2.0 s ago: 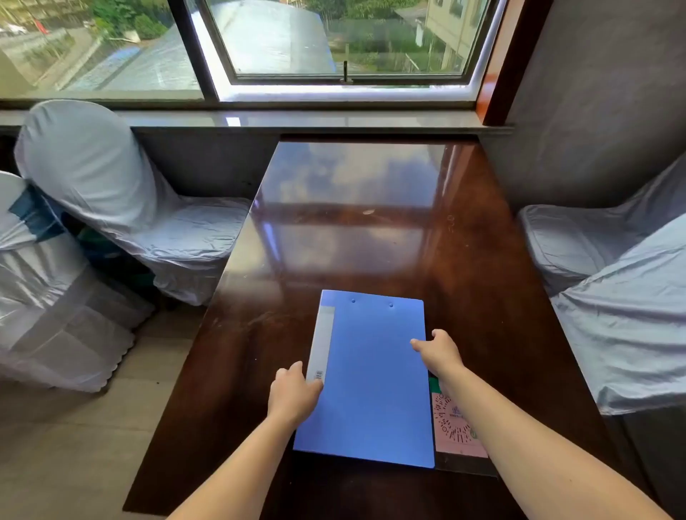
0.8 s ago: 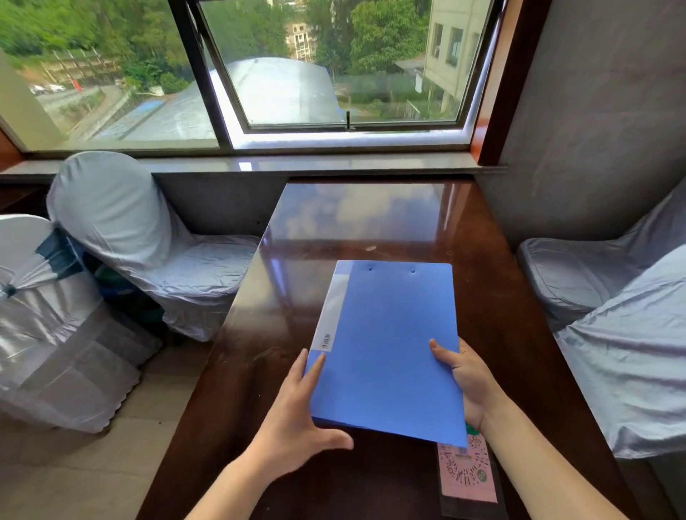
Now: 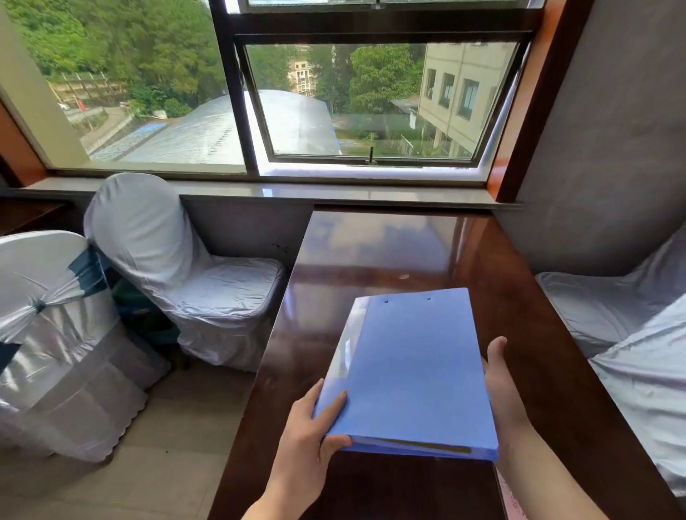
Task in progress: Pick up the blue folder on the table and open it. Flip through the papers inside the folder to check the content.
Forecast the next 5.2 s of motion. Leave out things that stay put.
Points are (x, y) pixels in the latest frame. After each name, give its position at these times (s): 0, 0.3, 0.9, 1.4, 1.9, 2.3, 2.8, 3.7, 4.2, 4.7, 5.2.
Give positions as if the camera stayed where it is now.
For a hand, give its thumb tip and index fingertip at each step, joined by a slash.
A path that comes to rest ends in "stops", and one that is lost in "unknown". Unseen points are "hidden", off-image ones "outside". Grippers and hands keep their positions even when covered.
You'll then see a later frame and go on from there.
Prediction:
blue folder: (409, 372) (411, 370) (366, 333) (347, 333) (322, 329) (320, 326) (328, 339) (330, 342) (325, 338) (338, 338) (340, 340)
drink menu papers: hidden (417, 419) (426, 351) (437, 325) (402, 321) (406, 313) (403, 317) (365, 337) (363, 322) (370, 326) (372, 332)
left hand: (349, 420)/(337, 389) (338, 411)/(342, 383) (320, 370)/(326, 354) (352, 424)/(361, 418) (340, 413)/(352, 411) (339, 410)/(351, 397) (350, 426)/(359, 397) (358, 434)/(351, 382) (352, 417)/(346, 378) (360, 423)/(352, 375) (361, 429)/(356, 382)
right hand: (489, 338)/(424, 345) (464, 340)/(434, 346) (472, 350)/(467, 328) (475, 318)/(463, 299) (474, 365)/(478, 336) (430, 419)/(444, 371) (373, 403)/(387, 336) (371, 379)/(369, 335) (411, 409)/(420, 346) (352, 393)/(381, 314) (347, 410)/(376, 319)

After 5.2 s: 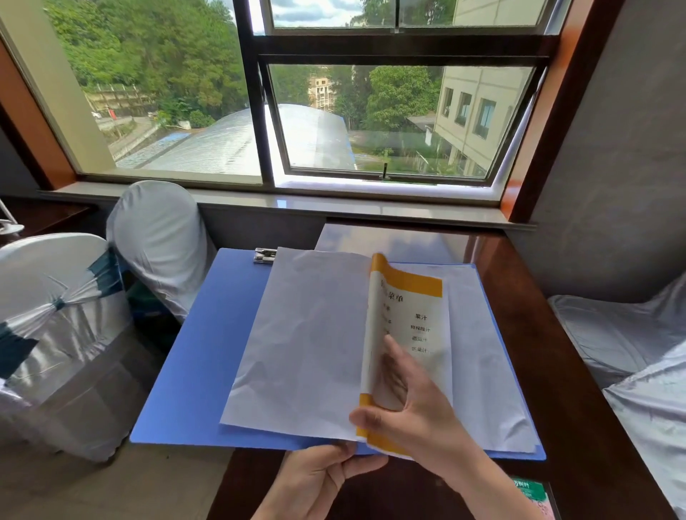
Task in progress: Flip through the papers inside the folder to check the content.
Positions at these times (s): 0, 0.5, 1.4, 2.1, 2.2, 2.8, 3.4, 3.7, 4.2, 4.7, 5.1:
blue folder: (343, 354) (332, 358) (333, 353) (323, 349) (324, 350) (334, 357) (343, 364) (338, 368) (329, 371) (324, 376) (314, 371)
drink menu papers: (375, 348) (361, 352) (363, 344) (361, 338) (360, 339) (352, 343) (363, 358) (363, 361) (354, 367) (346, 370) (337, 367)
left hand: (360, 446)/(358, 398) (349, 445)/(352, 406) (352, 444)/(346, 392) (351, 435)/(343, 388) (351, 436)/(344, 390) (343, 448)/(335, 396) (332, 417)/(331, 375) (348, 470)/(337, 404) (327, 474)/(321, 415) (311, 471)/(317, 423) (304, 468)/(313, 426)
right hand: (346, 426)/(380, 335) (345, 450)/(345, 362) (366, 387)/(363, 349) (398, 403)/(425, 347) (379, 408)/(405, 346) (363, 389)/(424, 294) (288, 456)/(311, 349) (365, 395)/(362, 354) (476, 357)/(479, 326) (468, 335)/(458, 328) (458, 334)/(451, 325)

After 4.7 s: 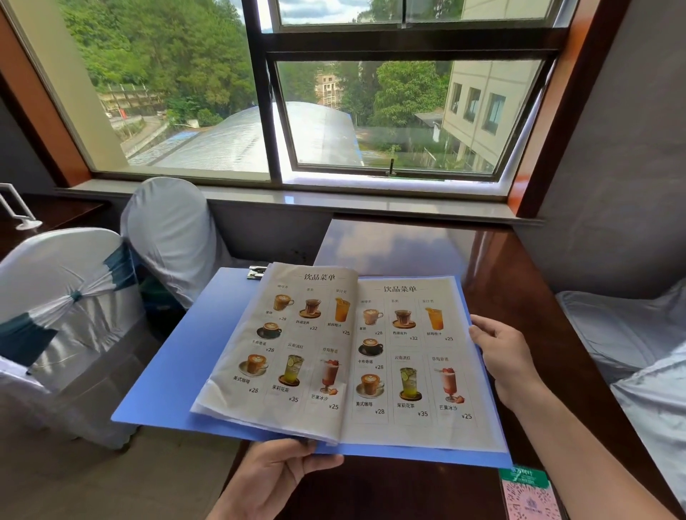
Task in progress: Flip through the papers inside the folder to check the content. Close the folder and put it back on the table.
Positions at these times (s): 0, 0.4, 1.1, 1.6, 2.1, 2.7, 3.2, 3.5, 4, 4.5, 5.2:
blue folder: (330, 361) (321, 357) (330, 362) (337, 371) (351, 375) (382, 384) (396, 388) (393, 388) (391, 403) (396, 412) (388, 391)
drink menu papers: (352, 356) (343, 353) (345, 360) (345, 369) (353, 372) (393, 384) hidden hidden hidden hidden hidden
left hand: (318, 449)/(323, 405) (311, 446)/(320, 409) (312, 459)/(311, 406) (313, 475)/(309, 403) (295, 415)/(318, 391) (316, 431)/(326, 406) (331, 466)/(332, 419) (331, 465)/(330, 417) (330, 466)/(335, 425) (362, 462)/(349, 428) (366, 447)/(356, 413)
right hand: (471, 324)/(461, 317) (462, 323)/(455, 314) (457, 328)/(452, 319) (458, 335)/(451, 326) (460, 336)/(452, 326) (453, 329)/(444, 320) (449, 326)/(441, 316) (448, 329)/(437, 329) (438, 387)/(427, 364) (440, 399)/(430, 379) (441, 388)/(441, 363)

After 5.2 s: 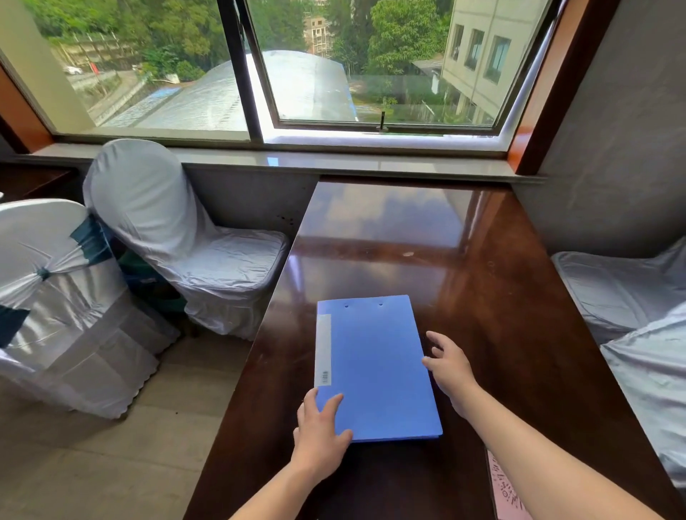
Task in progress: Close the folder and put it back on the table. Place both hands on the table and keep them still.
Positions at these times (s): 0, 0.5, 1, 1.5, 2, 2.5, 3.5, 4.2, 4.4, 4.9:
blue folder: (373, 367) (372, 367) (373, 366) (392, 395) (409, 412) (421, 423) stops
left hand: (349, 425)/(339, 390) (356, 398)/(354, 371) (376, 428)/(374, 386) (388, 466)/(391, 417) (402, 490)/(407, 436) (411, 501)/(420, 448) stops
right hand: (428, 363)/(428, 336) (487, 416)/(484, 395) (512, 479)/(517, 459) (514, 485)/(517, 460) (514, 487)/(519, 460) (517, 488)/(518, 459) (514, 490)/(514, 463) (515, 496)/(518, 464) stops

